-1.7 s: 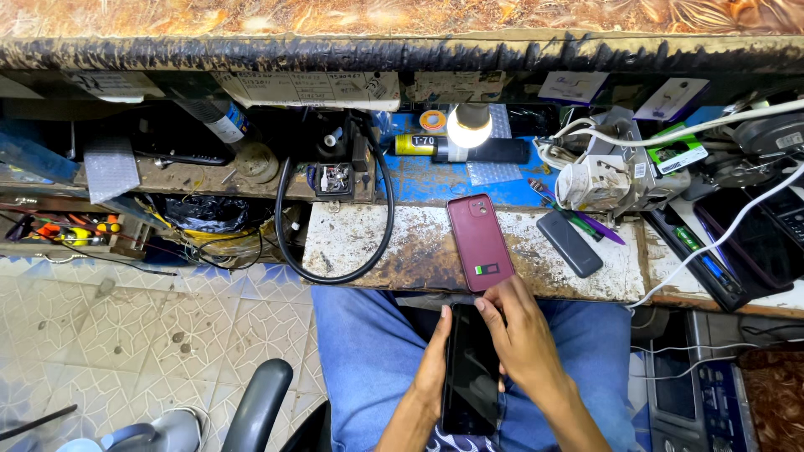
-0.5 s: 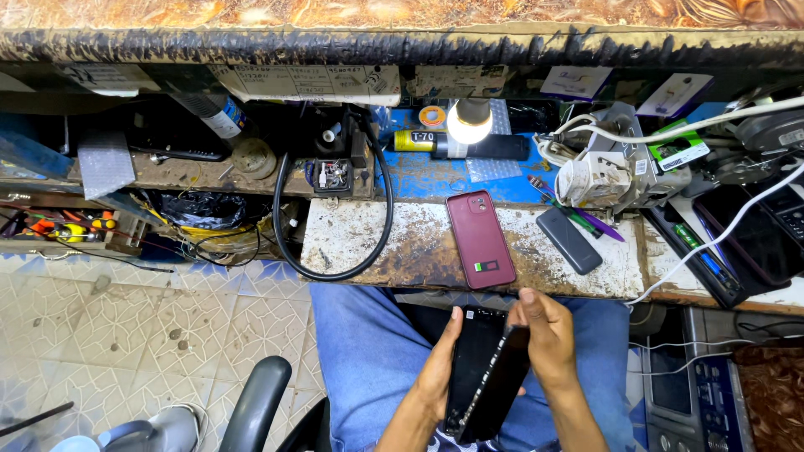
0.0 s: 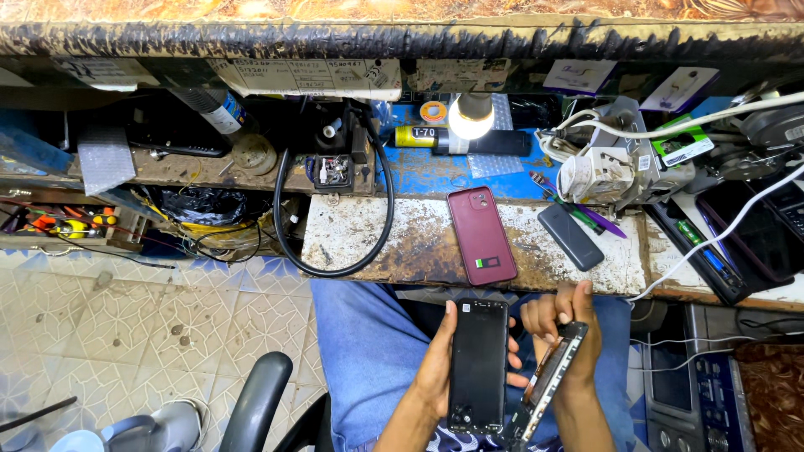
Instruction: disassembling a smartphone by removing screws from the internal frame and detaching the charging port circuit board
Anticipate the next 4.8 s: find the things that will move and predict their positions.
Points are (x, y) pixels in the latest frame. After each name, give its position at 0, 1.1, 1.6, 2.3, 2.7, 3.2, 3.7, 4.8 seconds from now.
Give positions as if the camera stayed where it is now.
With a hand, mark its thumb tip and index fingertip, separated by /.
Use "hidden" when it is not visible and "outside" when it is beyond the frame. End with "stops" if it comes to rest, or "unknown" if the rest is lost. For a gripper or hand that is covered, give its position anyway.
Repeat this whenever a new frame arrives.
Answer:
black smartphone body: (545, 383) (563, 393) (562, 396) (573, 396) (551, 386) (545, 337) (468, 337) (434, 243)
dark gray phone back cover: (479, 365) (416, 270) (434, 261) (441, 263) (441, 253) (441, 261) stops
maroon phone case: (481, 236) (481, 236) (492, 233) (497, 225) stops
left hand: (449, 304)/(514, 323) (395, 286)/(392, 281) (442, 276)/(478, 286) (446, 275)/(455, 268) (462, 276)/(440, 245) (431, 302)/(450, 355) (442, 300)/(533, 318) (391, 220)/(465, 214)
right hand: (585, 281)/(565, 322) (628, 301)/(596, 337) (633, 304)/(599, 344) (657, 309)/(619, 349) (651, 311)/(612, 344) (680, 316)/(626, 329) (507, 424)/(504, 388) (597, 223)/(610, 216)

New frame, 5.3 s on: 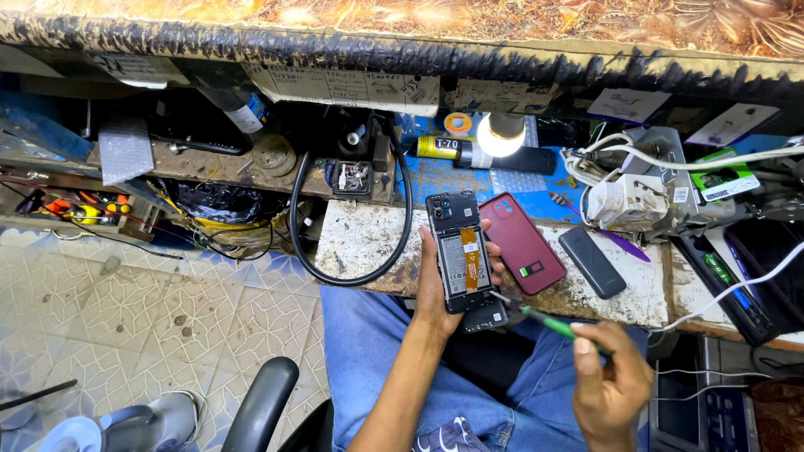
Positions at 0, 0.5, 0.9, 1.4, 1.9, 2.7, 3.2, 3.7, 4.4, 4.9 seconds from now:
black smartphone body: (460, 252) (477, 271) (520, 289) (518, 277) (503, 267) (483, 267) (481, 265) (480, 265) (456, 259) (457, 262)
green-handled screwdriver: (550, 323) (572, 295) (575, 284) (578, 285) (563, 350) (540, 345) (533, 344) (528, 333) (501, 329) (511, 332)
left hand: (422, 230)/(490, 223) (451, 245)/(508, 248) (529, 275)/(559, 280) (520, 256)/(549, 249) (487, 245)/(533, 234) (442, 249)/(513, 229) (446, 252)/(508, 225) (458, 254)/(504, 232) (427, 246)/(479, 223) (426, 245)/(480, 225)
right hand: (594, 343)/(587, 330) (593, 322)/(593, 308) (587, 306)/(581, 292) (594, 314)/(591, 300) (604, 368)/(592, 354) (572, 362)/(562, 352) (563, 369)/(553, 352) (535, 355)/(540, 319) (525, 354)/(506, 337) (539, 341)/(528, 325)

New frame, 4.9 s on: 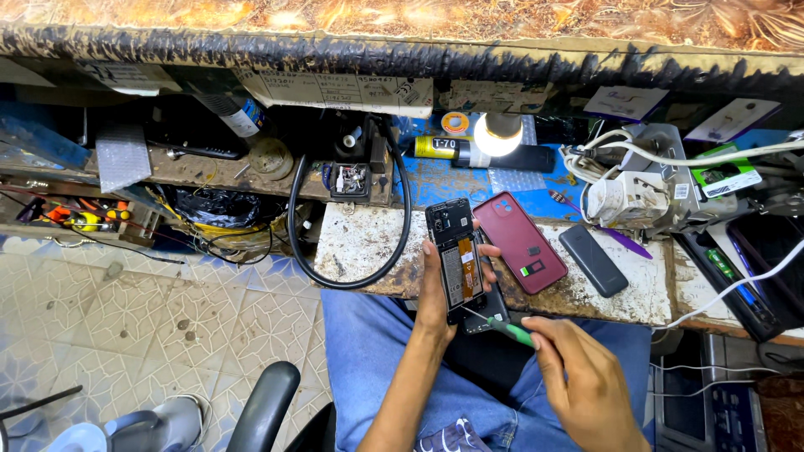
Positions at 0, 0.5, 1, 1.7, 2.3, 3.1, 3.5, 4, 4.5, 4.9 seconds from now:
black smartphone body: (456, 261) (453, 260) (455, 262) (451, 262) (459, 296) (449, 285) stops
green-handled screwdriver: (511, 330) (511, 326) (511, 324) (530, 315) (526, 305) (536, 343) (523, 347) (513, 337) stops
left hand: (425, 244)/(479, 223) (422, 245)/(476, 225) (423, 244)/(477, 226) (419, 245)/(473, 226) (457, 270)/(490, 276) (409, 263)/(480, 252) (415, 270)/(474, 249) stops
right hand: (540, 338)/(529, 323) (521, 344)/(522, 314) (527, 342)/(522, 323) (548, 336)/(540, 329) (544, 321)/(536, 309) (565, 354)/(557, 350) (545, 354)/(541, 343) (530, 356)/(522, 344) (543, 345)/(539, 345) (538, 350)/(531, 338)

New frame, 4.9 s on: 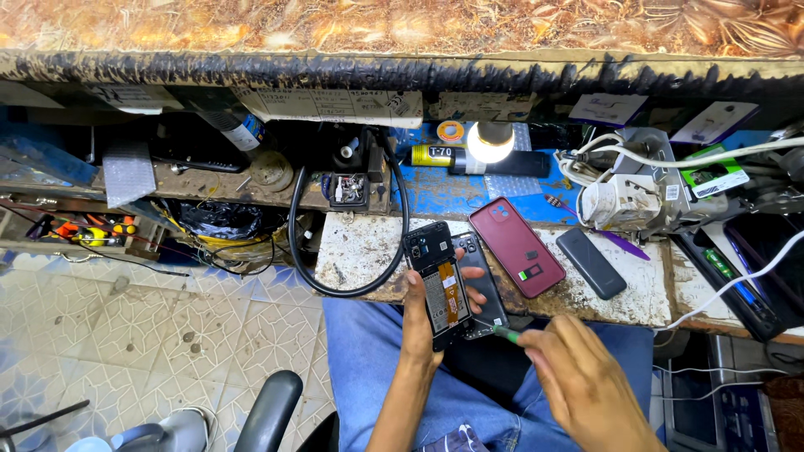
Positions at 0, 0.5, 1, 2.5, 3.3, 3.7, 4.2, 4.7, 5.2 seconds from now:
black smartphone body: (440, 286) (438, 283) (437, 283) (454, 311) (443, 293) (442, 292) (435, 291) (442, 291) (445, 294)
green-handled screwdriver: (509, 335) (516, 337) (515, 334) (525, 315) (520, 365) (509, 361) (505, 359) (499, 363) (495, 362)
left hand: (412, 275)/(463, 252) (407, 271)/(462, 250) (408, 269)/(464, 251) (431, 279)/(481, 283) (409, 273)/(475, 264) (400, 276)/(470, 261) (400, 279)/(460, 256) (409, 284)/(463, 257) (415, 281)/(468, 259)
right hand: (532, 349)/(525, 338) (526, 356)/(533, 326) (541, 360)/(522, 335) (550, 332)/(542, 320) (550, 375)/(540, 371) (534, 375)/(527, 369) (533, 369)/(522, 366) (513, 375)/(512, 364) (507, 369)/(507, 357)

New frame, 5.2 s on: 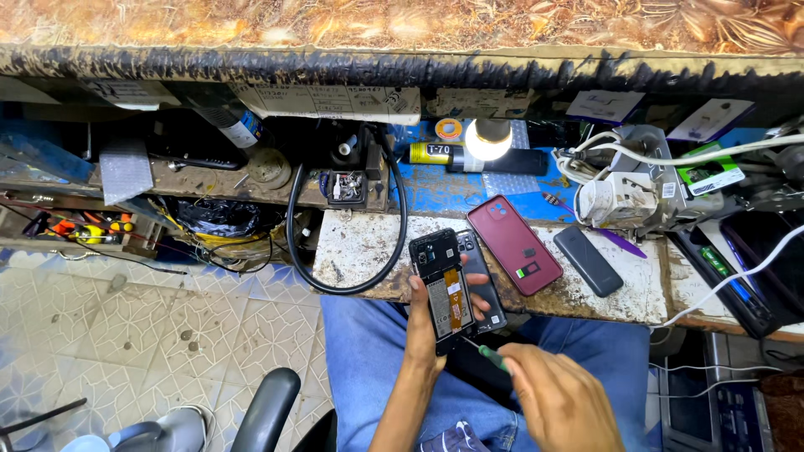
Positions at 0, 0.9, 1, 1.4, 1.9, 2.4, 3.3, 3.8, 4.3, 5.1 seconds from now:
black smartphone body: (445, 291) (438, 289) (438, 290) (437, 289) (428, 289) (443, 305) (439, 291) stops
green-handled screwdriver: (495, 359) (501, 352) (497, 357) (498, 356) (517, 335) (508, 308) (494, 361) (483, 366) (486, 369) (490, 362)
left hand: (415, 278)/(468, 257) (404, 274)/(463, 256) (404, 274)/(463, 256) (402, 274)/(460, 256) (396, 272)/(451, 255) (442, 282)/(479, 277) (401, 268)/(465, 255) (416, 274)/(469, 255) (410, 273)/(461, 256) (408, 273)/(467, 257)
right hand: (507, 366)/(507, 355) (511, 367)/(505, 331) (510, 367)/(508, 347) (508, 370)/(499, 353) (541, 359)/(530, 345) (524, 325)/(517, 310) (516, 371)/(506, 368) (499, 378)/(497, 366) (499, 383)/(491, 361) (502, 383)/(499, 360)

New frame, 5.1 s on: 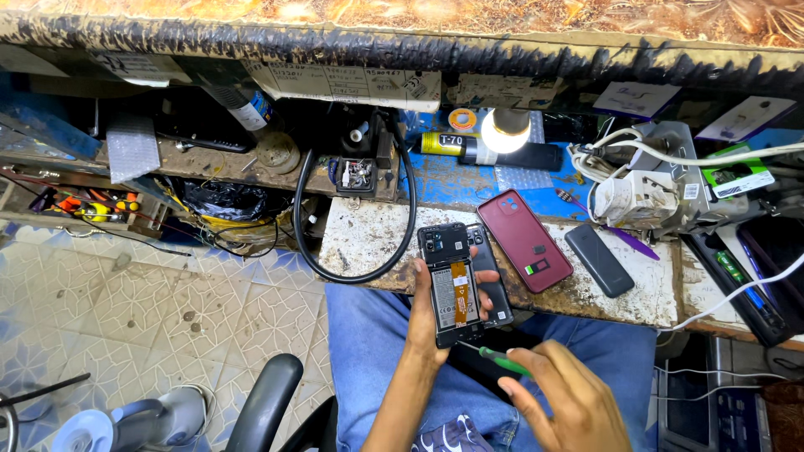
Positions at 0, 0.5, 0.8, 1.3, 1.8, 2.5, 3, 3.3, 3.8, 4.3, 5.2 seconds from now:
green-handled screwdriver: (499, 359) (500, 365) (501, 363) (537, 311) (530, 324) (489, 371) (487, 372) (477, 369) (494, 372) stops
left hand: (418, 265)/(477, 252) (417, 265)/(476, 252) (415, 265)/(474, 251) (431, 267)/(484, 273) (436, 267)/(484, 268) (422, 265)/(480, 258) (431, 270)/(481, 258) (435, 272)/(483, 262) (434, 272)/(483, 260) (431, 271)/(486, 261) (426, 269)/(483, 259)
right hand: (510, 380)/(508, 357) (516, 378)/(514, 358) (521, 380)/(517, 373) (552, 330)/(549, 312) (547, 339)/(538, 328) (514, 384)/(503, 380) (512, 377)/(500, 373) (499, 396)/(481, 379) (494, 395)/(501, 356) (512, 395)/(498, 375) (523, 392)/(508, 384)

